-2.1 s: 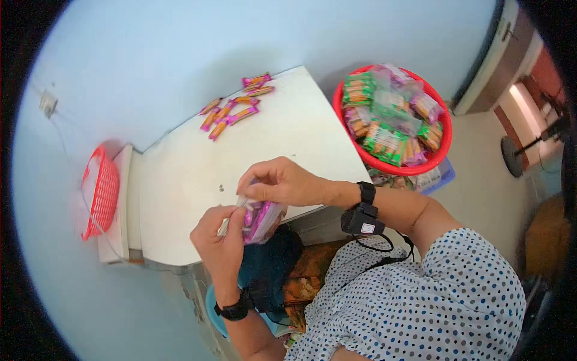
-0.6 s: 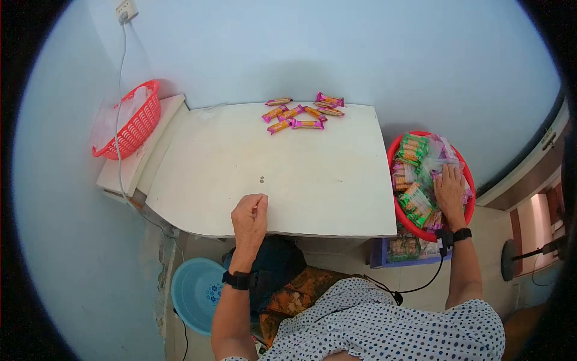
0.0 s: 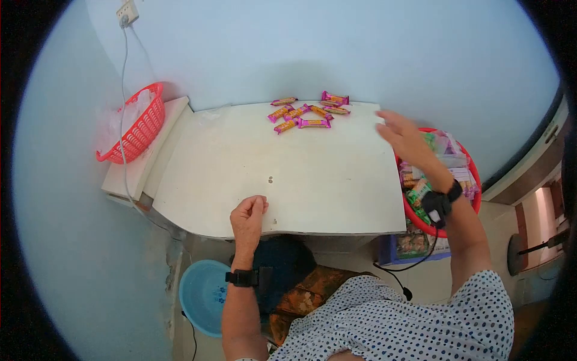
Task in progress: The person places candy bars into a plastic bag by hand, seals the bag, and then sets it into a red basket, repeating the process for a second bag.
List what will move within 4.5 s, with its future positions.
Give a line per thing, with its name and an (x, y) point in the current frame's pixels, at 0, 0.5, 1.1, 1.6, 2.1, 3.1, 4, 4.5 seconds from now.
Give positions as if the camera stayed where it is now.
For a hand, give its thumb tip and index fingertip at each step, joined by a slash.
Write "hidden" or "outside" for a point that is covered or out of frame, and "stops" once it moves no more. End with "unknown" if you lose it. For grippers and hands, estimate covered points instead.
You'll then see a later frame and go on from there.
clear zip plastic bag: hidden (222, 112) (222, 112) (231, 112) (261, 134) (255, 129) stops
left hand: (260, 199)/(264, 199) (262, 201)/(267, 200) (220, 136)/(208, 127) (228, 123)/(223, 127) (235, 124)/(239, 133) (232, 126)/(238, 133) (233, 129)/(235, 140) (266, 131)/(257, 134)
right hand: (378, 127)/(378, 115) (270, 156)/(275, 139) (270, 162)/(274, 142) (269, 162)/(274, 140) (279, 155)/(277, 141) (279, 126)/(276, 134) (277, 128)/(277, 136) (273, 134)/(278, 139)

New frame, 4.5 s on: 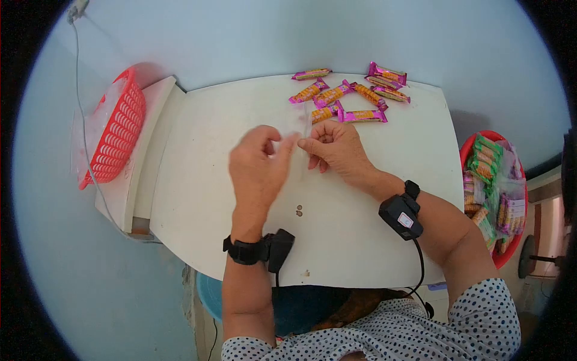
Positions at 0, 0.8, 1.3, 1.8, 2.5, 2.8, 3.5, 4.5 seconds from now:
clear zip plastic bag: (276, 138) (287, 129) (286, 130) (288, 129) (288, 130) (282, 135) (275, 141) (273, 148)
left hand: (291, 138)/(276, 142) (301, 156)/(298, 154) (297, 155)/(299, 160) (299, 155)/(300, 159) (300, 156)/(300, 161) (294, 152)/(294, 162) (274, 147)/(273, 153) (295, 154)/(286, 146)
right hand: (301, 141)/(311, 146) (301, 138)/(307, 150) (302, 136)/(308, 152) (303, 134)/(309, 153) (302, 135)/(308, 154) (302, 135)/(308, 154) (308, 146)/(316, 137) (310, 163)/(300, 150)

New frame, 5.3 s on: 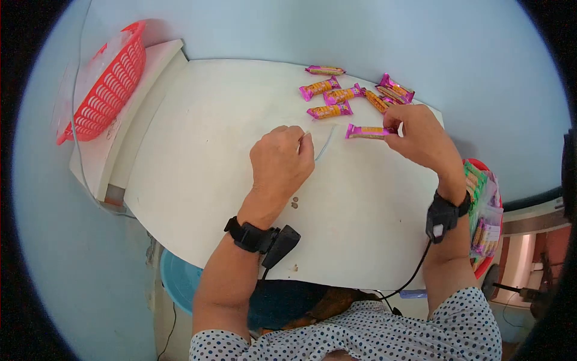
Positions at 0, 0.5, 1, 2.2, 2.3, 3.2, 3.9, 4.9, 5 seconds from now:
clear zip plastic bag: (299, 143) (303, 136) (292, 145) (295, 141) (296, 142) (290, 147) (288, 149) (291, 143) (292, 143)
pink and orange candy bar: (370, 133) (311, 145) (270, 160) stops
pink and orange candy bar: (329, 111) (329, 111) (329, 111) (353, 110) (364, 108) (283, 158) (273, 152) stops
pink and orange candy bar: (343, 94) (343, 94) (343, 94) (343, 94) (343, 94) (343, 94) (343, 94) (319, 133) (314, 133)
left hand: (306, 136)/(299, 142) (315, 137)/(311, 135) (317, 141)/(315, 135) (316, 142)/(315, 134) (316, 142)/(314, 134) (319, 140)/(315, 136) (320, 146)/(317, 142) (326, 142)/(320, 143) (326, 143)/(322, 144)
right hand: (389, 134)/(391, 129) (325, 146)/(328, 143) (311, 160)/(307, 157) (372, 117)/(372, 108) (385, 113)/(384, 105) (315, 153)/(314, 149) (361, 102)/(345, 89) (335, 140)/(337, 126) (331, 137)/(332, 117)

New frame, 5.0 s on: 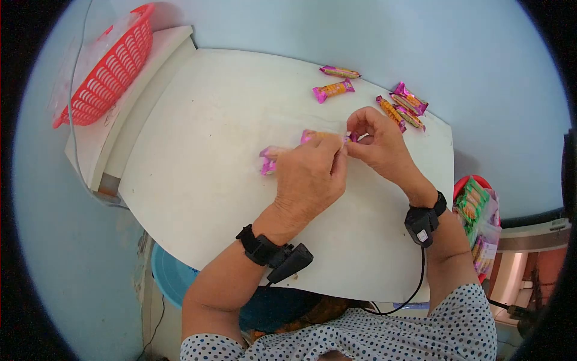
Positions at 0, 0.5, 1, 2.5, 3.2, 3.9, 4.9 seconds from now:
pink and orange candy bar: (276, 168) (276, 168) (276, 168) (287, 169) (303, 170) (292, 168) (290, 167)
pink and orange candy bar: (281, 153) (281, 153) (281, 153) (290, 155) stops
pink and orange candy bar: (327, 138) (305, 140) (299, 141) (308, 142) (307, 141) (311, 141) (299, 140)
pink and orange candy bar: (334, 89) (334, 89) (334, 89) (313, 129) (309, 124) (313, 125) (304, 126)
left hand: (340, 150)/(336, 151) (345, 154)/(340, 156) (343, 156)/(336, 161) (350, 158)/(344, 161) (274, 138)/(272, 129) (347, 160)/(343, 145) (337, 161)/(343, 152)
right hand: (344, 144)/(347, 122) (338, 144)/(336, 118) (358, 103)/(348, 85) (337, 137)/(341, 125) (337, 135)/(336, 123) (335, 139)/(340, 111) (333, 138)/(336, 115)

